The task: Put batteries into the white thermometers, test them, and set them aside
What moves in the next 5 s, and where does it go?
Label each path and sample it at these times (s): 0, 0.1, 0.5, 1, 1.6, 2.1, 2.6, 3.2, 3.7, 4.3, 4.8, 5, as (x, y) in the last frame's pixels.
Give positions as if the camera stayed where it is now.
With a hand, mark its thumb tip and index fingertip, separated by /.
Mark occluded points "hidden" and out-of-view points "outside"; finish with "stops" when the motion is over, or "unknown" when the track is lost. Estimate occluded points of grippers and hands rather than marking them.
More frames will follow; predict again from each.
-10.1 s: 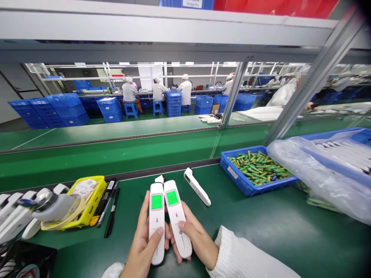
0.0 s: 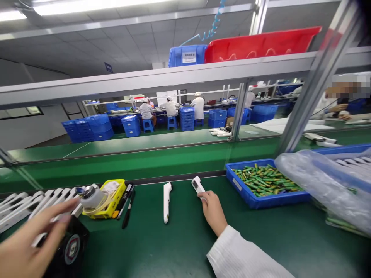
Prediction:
white thermometer: (167, 202) (167, 202) (167, 201) (163, 216) (165, 216) (164, 217) (166, 216) (168, 217) (168, 215) (170, 217) stops
white thermometer: (200, 190) (201, 194) (200, 201) (189, 210) (188, 212) (189, 212) (188, 210) (187, 207) (190, 220) (191, 225) (182, 226) (186, 226)
right hand: (204, 198)/(198, 196) (203, 196)/(200, 187) (198, 195)/(195, 194) (187, 203)/(187, 206) (186, 205)/(186, 210) (188, 202)/(186, 205) (185, 207)/(186, 204) (185, 207)/(185, 198) (173, 228)/(176, 229) (172, 237)/(168, 221) (171, 235)/(171, 236) (171, 236)/(168, 230)

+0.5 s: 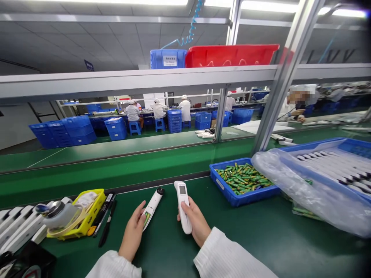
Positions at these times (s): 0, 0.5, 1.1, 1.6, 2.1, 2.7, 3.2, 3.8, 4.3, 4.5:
white thermometer: (151, 208) (145, 227) (147, 227) (146, 228) (148, 226) (150, 227) (150, 225) (153, 227) stops
white thermometer: (183, 206) (175, 219) (174, 222) (175, 221) (174, 220) (172, 216) (175, 230) (176, 236) (167, 237) (170, 236)
left hand: (146, 210)/(145, 200) (150, 219)/(154, 213) (150, 217)/(157, 218) (151, 218)/(150, 204) (152, 220)/(145, 201) (150, 223)/(145, 201) (150, 222)/(142, 202) (151, 226)/(144, 205) stops
right hand: (181, 200)/(179, 199) (170, 210)/(171, 212) (170, 211)/(170, 216) (172, 208)/(170, 212) (169, 214)/(170, 211) (168, 215)/(169, 204) (154, 240)/(159, 240) (153, 250)/(150, 232) (153, 248)/(154, 248) (153, 249)/(151, 242)

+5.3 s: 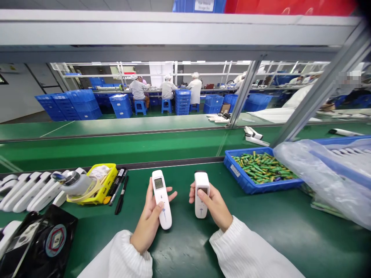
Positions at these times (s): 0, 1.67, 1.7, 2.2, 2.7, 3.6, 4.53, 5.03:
white thermometer: (202, 195) (198, 185) (196, 188) (182, 210) (182, 210) (152, 211) (159, 225) (159, 228)
green and gold batteries: hidden hidden hidden hidden (187, 186) (177, 220) (159, 238) (159, 247)
right hand: (198, 188)/(192, 186) (203, 193)/(210, 184) (201, 197)/(208, 188) (209, 197)/(205, 197) (192, 188)/(184, 184) (167, 223)/(166, 222) (157, 260)/(158, 253) (150, 266)/(154, 250)

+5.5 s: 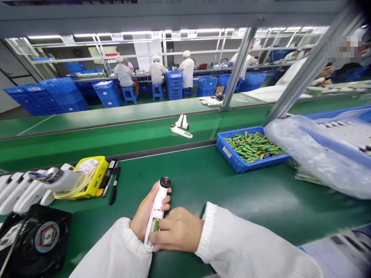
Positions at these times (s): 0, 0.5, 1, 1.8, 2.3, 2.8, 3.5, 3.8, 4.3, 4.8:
white thermometer: (157, 212) (191, 201) (206, 177) (200, 166) stops
white thermometer: (181, 132) (181, 132) (181, 132) (159, 135) (156, 132) (152, 133) (176, 175) (205, 224) (183, 222) (150, 196)
white thermometer: (179, 121) (179, 121) (179, 121) (179, 121) (165, 114) (162, 117) (224, 197) (214, 189) stops
white thermometer: (185, 122) (185, 122) (185, 122) (185, 122) (168, 115) (164, 120) (225, 206) (214, 200) stops
green and gold batteries: (156, 225) (191, 213) hidden hidden hidden hidden hidden hidden hidden hidden
left hand: (160, 184)/(167, 189) (210, 177)/(206, 179) (219, 171)/(217, 166) (153, 127)/(151, 126) (157, 124)/(154, 126) (155, 130)/(151, 132) (213, 212)/(215, 200) (208, 202)/(212, 181) (181, 203)/(178, 196) (151, 179)/(157, 168)
right hand: (150, 249)/(152, 239) (184, 223)/(177, 229) (306, 141)/(293, 145) unknown

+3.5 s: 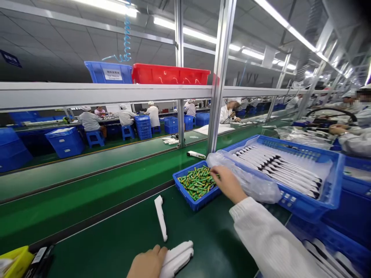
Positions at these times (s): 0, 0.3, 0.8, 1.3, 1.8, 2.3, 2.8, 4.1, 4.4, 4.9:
white thermometer: (119, 245) outside outside outside outside outside outside outside outside outside
white thermometer: (176, 252) (167, 243) stops
white thermometer: (179, 263) (172, 257) stops
left hand: outside/(173, 257) (162, 265)/(167, 232) outside/(132, 270) (89, 263)/(102, 240) (97, 264)/(110, 253) (98, 257)/(102, 237) (103, 272)/(94, 236) (86, 274)/(81, 239) (77, 277)/(74, 241) (73, 273)/(76, 241)
right hand: (212, 173)/(210, 174) (187, 190)/(186, 183) (184, 186)/(186, 185) (188, 182)/(185, 176) (190, 182)/(189, 176) (192, 182)/(191, 177) (192, 182)/(191, 178) (118, 247)/(125, 253) outside outside

